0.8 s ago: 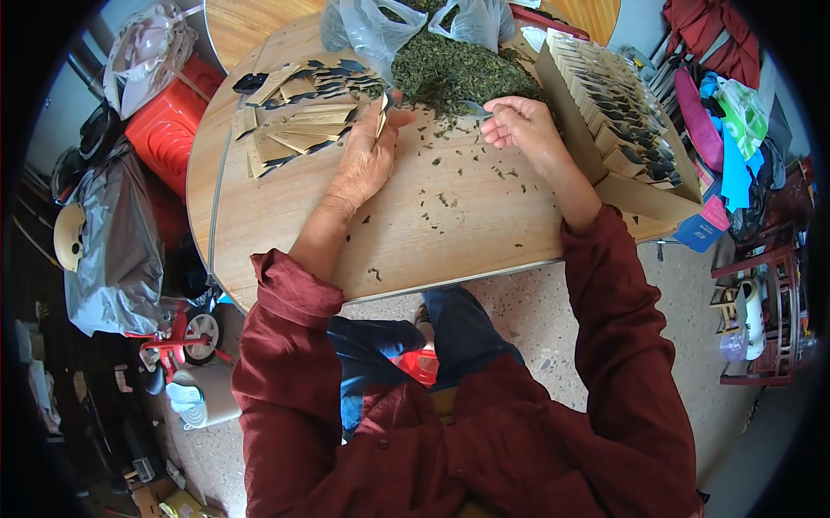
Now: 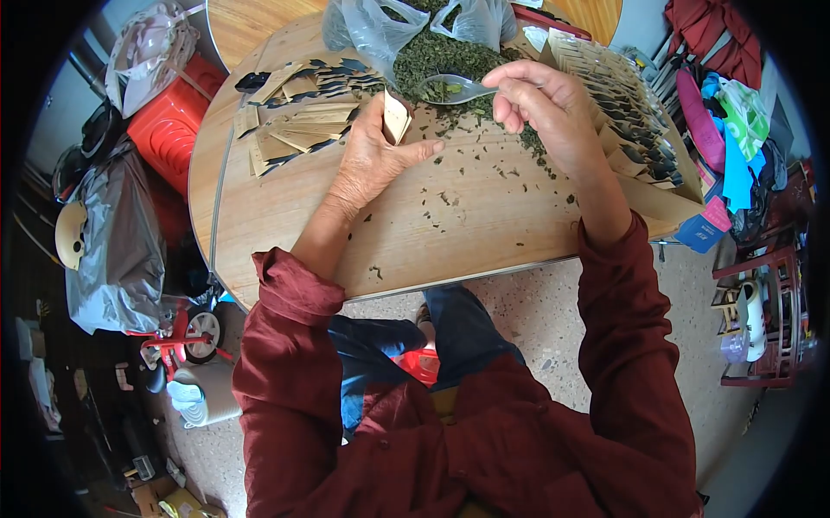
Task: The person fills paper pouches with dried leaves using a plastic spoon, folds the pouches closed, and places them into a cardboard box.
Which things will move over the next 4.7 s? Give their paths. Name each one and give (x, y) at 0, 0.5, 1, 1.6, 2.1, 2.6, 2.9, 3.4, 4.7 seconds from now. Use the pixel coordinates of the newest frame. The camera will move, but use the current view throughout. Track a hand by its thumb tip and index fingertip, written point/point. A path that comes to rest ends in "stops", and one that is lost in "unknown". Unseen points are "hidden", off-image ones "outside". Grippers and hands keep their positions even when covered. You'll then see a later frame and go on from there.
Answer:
clear plastic spoon: (462, 89) (473, 97) (485, 113) hidden hidden hidden hidden hidden hidden
brown paper pouch: (396, 119) (415, 126) (415, 123) (427, 134) (432, 140) (422, 129) (421, 132) (419, 132) (414, 109)
left hand: (443, 146)/(411, 112) (457, 161)/(429, 118) (464, 172)/(430, 109) (459, 179)/(434, 109) (463, 189)/(444, 117) (436, 139)/(448, 133) (434, 141)/(446, 144) (433, 139)/(443, 148) (417, 146)/(392, 96)
right hand: (505, 83)/(485, 82) (506, 94)/(488, 94) (500, 118)/(495, 110) (455, 119)/(442, 124) (461, 124)/(443, 132) (450, 116)/(449, 93) (442, 121)/(435, 104) (438, 122)/(429, 110) (413, 117)/(420, 127)

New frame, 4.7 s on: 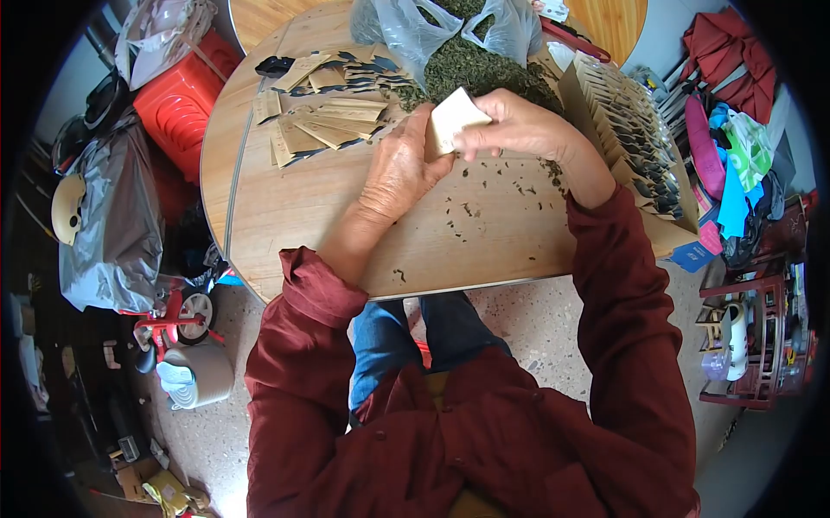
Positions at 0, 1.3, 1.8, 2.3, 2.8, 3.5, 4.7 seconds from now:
brown paper pouch: (453, 123) (449, 143) (447, 138) (443, 136) (440, 134) (449, 136) (448, 135)
left hand: (449, 157)/(431, 106) (455, 172)/(446, 131) (453, 164)/(440, 129) (453, 164)/(440, 124) (450, 161)/(436, 120) stops
right hand: (455, 133)/(457, 142) (458, 163)/(468, 163) (468, 157)/(461, 148) (455, 145)/(462, 144) (454, 142)/(465, 139) (530, 127)/(526, 105) (553, 114)/(547, 114)

